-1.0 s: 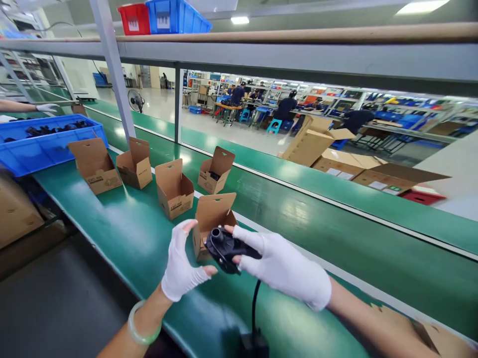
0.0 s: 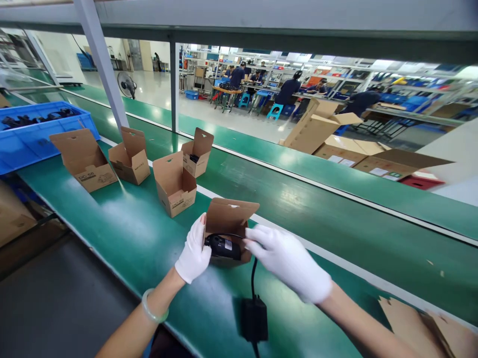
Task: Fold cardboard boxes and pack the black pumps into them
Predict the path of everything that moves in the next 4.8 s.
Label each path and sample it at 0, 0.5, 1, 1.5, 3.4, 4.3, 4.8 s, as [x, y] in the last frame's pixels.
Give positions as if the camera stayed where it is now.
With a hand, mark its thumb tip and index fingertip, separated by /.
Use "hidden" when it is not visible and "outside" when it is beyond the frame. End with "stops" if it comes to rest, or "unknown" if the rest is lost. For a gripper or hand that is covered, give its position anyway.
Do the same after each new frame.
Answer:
black pump with cable and adapter: [225, 247] [234, 255] [227, 252] [217, 245] [280, 170] stops
small brown cardboard box: [228, 234] [233, 239] [231, 239] [227, 237] [284, 171] stops
small brown cardboard box: hidden hidden hidden hidden hidden [290, 318] [272, 334]
left hand: [203, 244]/[205, 219] [201, 246]/[202, 220] [200, 246]/[201, 220] [203, 248]/[203, 222] [247, 225]/[240, 213] [272, 263]/[258, 256] [266, 281]/[268, 274]
right hand: [247, 241]/[247, 247] outside [247, 232]/[244, 220] [223, 236]/[219, 232] unknown

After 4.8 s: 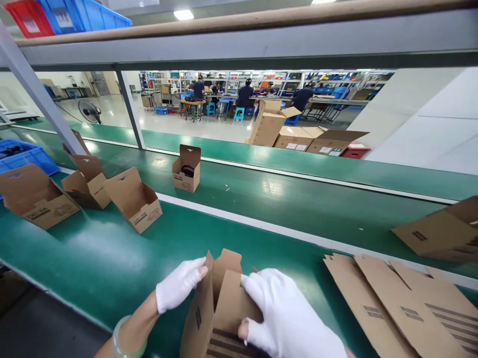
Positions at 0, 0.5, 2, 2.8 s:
small brown cardboard box: [220, 313] [237, 314] [235, 338] [219, 262]
left hand: [210, 267]/[221, 261] [226, 357]/[239, 290] outside/[229, 278] [208, 273]/[205, 236]
right hand: [232, 318]/[247, 296] [220, 343]/[233, 330] [241, 336]/[226, 301] [255, 305]/[230, 290]

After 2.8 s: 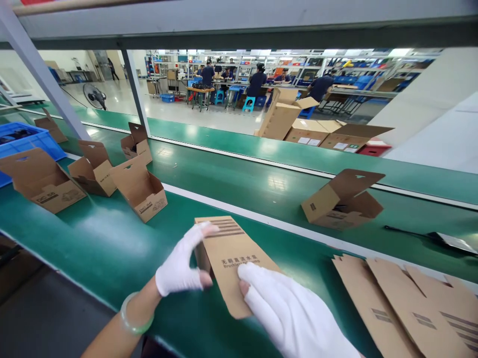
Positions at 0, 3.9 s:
small brown cardboard box: [228, 259] [198, 228]
left hand: [215, 268]/[212, 230] [224, 349]/[213, 271]
right hand: [264, 304]/[239, 288] [282, 293]/[263, 296]

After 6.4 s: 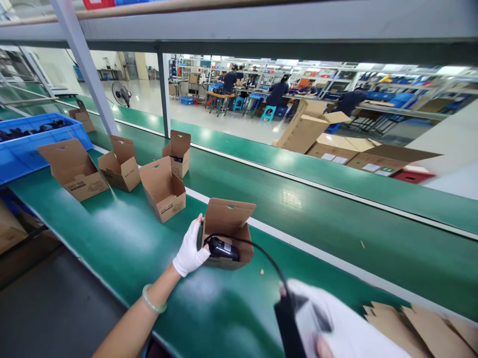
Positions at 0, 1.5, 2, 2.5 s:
small brown cardboard box: [227, 237] [230, 232] [233, 230] [281, 188]
black pump with cable and adapter: [223, 249] hidden [237, 233] [287, 187]
left hand: [209, 245]/[200, 216] [211, 252]/[200, 219] [216, 260]/[208, 223] [258, 209]/[245, 197]

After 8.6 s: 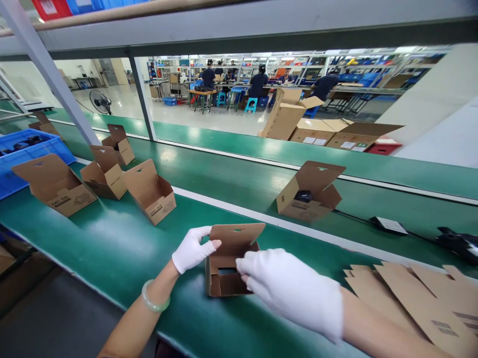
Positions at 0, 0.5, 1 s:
left hand: [222, 241]/[226, 231] [218, 246]/[227, 245] [218, 246]/[228, 242]

